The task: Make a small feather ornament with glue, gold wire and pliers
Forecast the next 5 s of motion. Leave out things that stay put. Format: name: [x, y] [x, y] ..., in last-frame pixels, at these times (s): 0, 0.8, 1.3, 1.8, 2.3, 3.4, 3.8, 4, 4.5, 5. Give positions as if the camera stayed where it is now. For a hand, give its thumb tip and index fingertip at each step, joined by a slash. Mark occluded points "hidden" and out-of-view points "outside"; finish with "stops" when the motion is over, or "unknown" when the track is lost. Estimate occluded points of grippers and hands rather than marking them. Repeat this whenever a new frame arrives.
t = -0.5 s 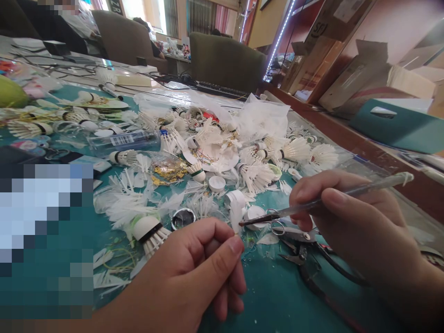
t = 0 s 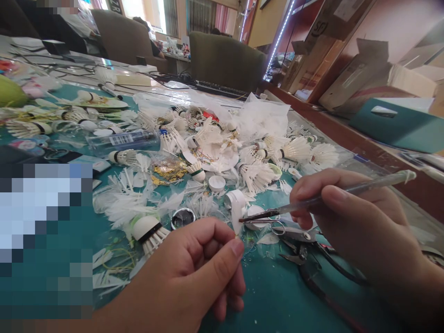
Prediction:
white feather on gold wire: [237, 217] [235, 217] [234, 217] [233, 216] [233, 215] [232, 212] [237, 217] [238, 217] [241, 219] [268, 265]
thin clear-handled brush: [326, 198] [326, 201] [321, 193] [315, 201] [309, 189] [363, 153] [309, 147] [312, 153] [315, 185] hidden
left hand: [266, 242]/[243, 265] [261, 239]/[242, 267] [249, 232]/[238, 270] [248, 230]/[236, 270] [255, 230]/[237, 267] [258, 231]/[239, 267] [265, 235]/[242, 270] [268, 238]/[244, 273] [273, 248]/[246, 276] [273, 312]/outside
right hand: [313, 187]/[302, 198] [315, 190]/[303, 201] [312, 188]/[294, 189] [308, 195]/[291, 199] [306, 178]/[287, 186] [329, 159]/[324, 146] [317, 167]/[303, 158] [308, 168]/[305, 166] [291, 183]/[291, 183] [285, 184]/[291, 189]

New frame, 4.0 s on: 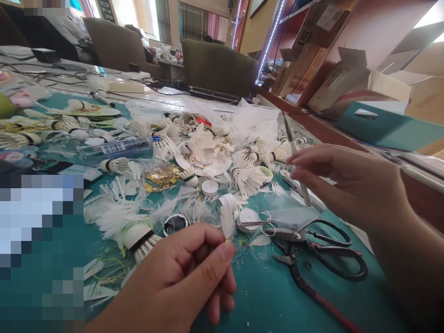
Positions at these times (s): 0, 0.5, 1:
white feather on gold wire: [227, 222] [230, 223] [255, 267]
thin clear-handled brush: [296, 157] [303, 186] hidden
left hand: [254, 241]/[233, 276] [259, 250]/[235, 279] [257, 312]/outside
right hand: [293, 172]/[290, 169] [281, 186]/[281, 185] [275, 187]/[282, 191]

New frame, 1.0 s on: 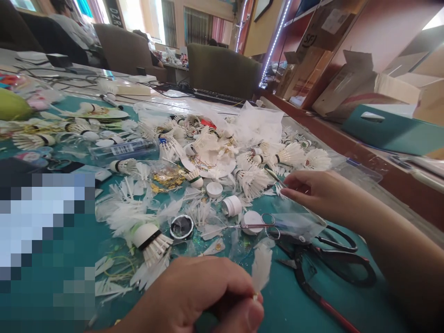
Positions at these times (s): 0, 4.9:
right hand: [280, 189]/[286, 194] [318, 208]/[308, 214]

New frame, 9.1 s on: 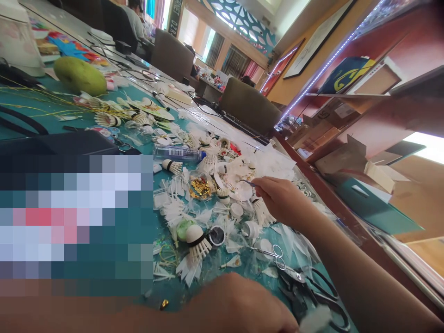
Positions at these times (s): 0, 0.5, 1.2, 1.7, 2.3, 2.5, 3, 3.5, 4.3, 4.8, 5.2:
white feather on gold wire: [316, 320] [270, 232] [275, 244] [274, 243] [272, 246] [273, 246] [274, 245] [274, 244] [269, 236] [271, 237] [266, 235]
blue curved tweezers: [253, 185] [308, 253] [294, 265] [295, 267] [295, 271] [295, 273] [295, 272] [298, 277] [300, 261] [293, 268] [292, 264]
small gold ornament piece: hidden hidden [272, 262] [272, 262] [272, 264] [272, 267] [274, 269] [279, 276] [277, 270] [275, 266] [272, 265]
left hand: outside [278, 253]/[270, 283] [275, 260]/[277, 294] [274, 258]/[273, 292] [285, 262]/[276, 277] [292, 252]/[280, 256] [283, 265]/[290, 284] [284, 268]/[295, 276] [277, 256]/[294, 277] [283, 257]/[293, 264] [274, 254]/[287, 268]
right hand: [246, 198]/[246, 186] [312, 261]/[306, 267] [299, 272]/[288, 269] [304, 277]/[288, 269] [302, 281]/[291, 275] [303, 283]/[289, 275] [305, 282]/[288, 273] [304, 281]/[297, 284] [303, 260]/[298, 290] [295, 273]/[282, 276] [294, 270]/[283, 262]

